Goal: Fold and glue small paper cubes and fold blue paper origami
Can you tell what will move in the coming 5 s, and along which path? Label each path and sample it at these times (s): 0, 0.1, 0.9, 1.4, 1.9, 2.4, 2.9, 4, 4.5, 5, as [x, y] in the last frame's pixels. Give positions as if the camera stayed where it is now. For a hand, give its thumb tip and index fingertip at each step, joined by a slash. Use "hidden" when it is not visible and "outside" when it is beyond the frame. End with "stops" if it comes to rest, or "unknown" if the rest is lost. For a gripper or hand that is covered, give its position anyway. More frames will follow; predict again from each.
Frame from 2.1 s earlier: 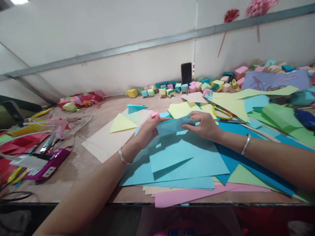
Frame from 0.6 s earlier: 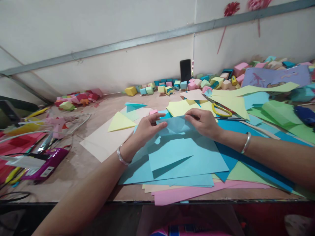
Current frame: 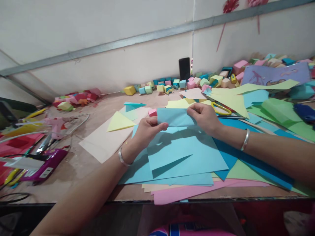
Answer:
light blue origami paper square: [175, 117] [176, 119] [174, 125] [173, 131] [175, 133] [177, 133] [179, 133] [178, 136] [178, 135] [176, 136]
left hand: [170, 125]/[165, 131] [171, 127]/[159, 135] [163, 121]/[160, 119] [164, 128]/[163, 126] [162, 133]/[164, 134] [172, 129]/[175, 131] [175, 132]/[175, 132] [175, 140]/[180, 133] [177, 139]/[181, 133] [165, 145]/[172, 132]
right hand: [187, 111]/[187, 114] [186, 112]/[187, 116] [185, 116]/[183, 117] [185, 121]/[183, 124] [185, 124]/[184, 126] [184, 125]/[184, 127] [184, 125]/[184, 127] [192, 138]/[195, 141] [191, 135]/[193, 142] [191, 144]/[194, 148]

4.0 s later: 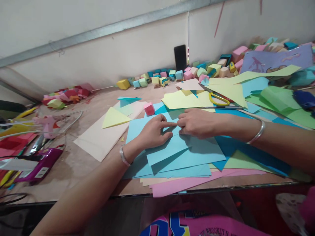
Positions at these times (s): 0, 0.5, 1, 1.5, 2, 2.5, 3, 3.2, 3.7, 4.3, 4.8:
light blue origami paper square: [175, 130] [175, 129] [173, 129] [173, 129] [171, 126] [172, 125] [170, 127] [170, 128] [171, 130] [171, 128] [171, 124]
left hand: [172, 133]/[177, 126] [174, 133]/[178, 126] [162, 140]/[169, 126] [161, 140]/[168, 126] [164, 130]/[165, 119] [173, 127]/[170, 124] [170, 123]/[168, 126] [168, 121]/[166, 125] [166, 123]/[168, 128] [169, 123]/[167, 126] [164, 117]/[159, 121]
right hand: [189, 130]/[192, 134] [188, 128]/[191, 135] [188, 137]/[192, 141] [194, 138]/[197, 144] [185, 117]/[180, 120] [175, 124]/[169, 113] [176, 126]/[168, 118] [176, 124]/[171, 115] [176, 126]/[169, 115] [176, 127]/[170, 117] [179, 114]/[176, 107]

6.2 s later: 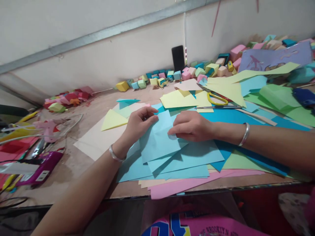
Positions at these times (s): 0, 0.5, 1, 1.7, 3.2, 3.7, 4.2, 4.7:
light blue origami paper square: [159, 138] [168, 134] [168, 133] [168, 136] [170, 139] stops
left hand: [159, 117]/[158, 113] [165, 141]/[166, 122] [161, 127]/[161, 132] [165, 143]/[159, 151] [168, 155]/[168, 149] [168, 157]/[168, 144] [167, 156]/[167, 147] [166, 154]/[166, 146]
right hand: [175, 134]/[171, 136] [176, 138]/[182, 137] [173, 138]/[181, 135] [171, 134]/[180, 137] [172, 134]/[181, 136] [178, 137]/[186, 134] [180, 136]/[186, 133] [173, 143]/[183, 134]

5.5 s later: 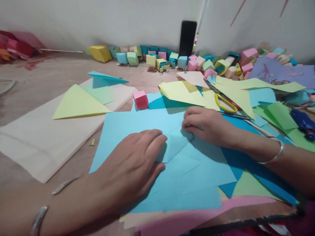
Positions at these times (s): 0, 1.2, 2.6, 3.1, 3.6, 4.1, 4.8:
light blue origami paper square: [172, 147] [172, 152] [170, 157] [169, 156] [170, 155] stops
left hand: [162, 162]/[164, 151] [165, 162]/[161, 165] [124, 193]/[154, 171] [126, 195]/[151, 176] [144, 170]/[150, 173] [156, 156]/[159, 156] [159, 155]/[161, 154]
right hand: [186, 126]/[185, 132] [183, 158]/[183, 154] [173, 144]/[178, 147] [174, 142]/[178, 145] [173, 144]/[180, 145] [178, 143]/[185, 147] [180, 151]/[176, 154]

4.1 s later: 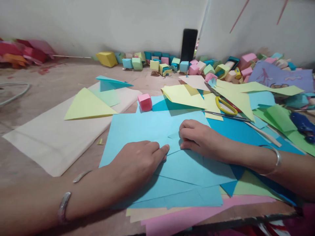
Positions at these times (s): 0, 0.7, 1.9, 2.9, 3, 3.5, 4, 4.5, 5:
light blue origami paper square: [174, 153] [173, 153] [169, 149] [173, 139] [172, 140] stops
left hand: [160, 155]/[162, 156] [162, 154]/[164, 153] [153, 170]/[153, 167] [159, 156]/[161, 157] [155, 155]/[157, 161] [164, 157]/[155, 161] [158, 151]/[152, 157] [161, 149]/[153, 157] [161, 148]/[153, 155]
right hand: [180, 143]/[187, 146] [182, 151]/[178, 154] [182, 151]/[182, 152] [188, 138]/[187, 142] [186, 142]/[185, 145] [184, 146]/[187, 151] [179, 144]/[185, 146] [179, 143]/[186, 148] [177, 141]/[187, 147]

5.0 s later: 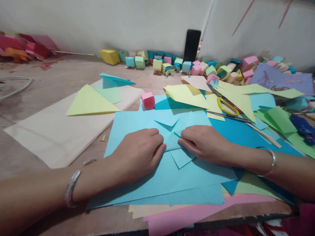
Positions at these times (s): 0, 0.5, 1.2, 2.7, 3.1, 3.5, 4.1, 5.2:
left hand: [164, 145]/[156, 153] [164, 147]/[155, 153] [163, 148]/[166, 145] [164, 151]/[178, 147] [162, 151]/[178, 150] [162, 152]/[172, 149] [160, 153]/[171, 151] [162, 154]/[170, 152]
right hand: [179, 140]/[189, 146] [182, 139]/[188, 145] [182, 140]/[190, 144] [194, 155]/[193, 158] [198, 142]/[195, 146] [195, 143]/[193, 148] [189, 142]/[192, 145] [196, 148]/[191, 149]

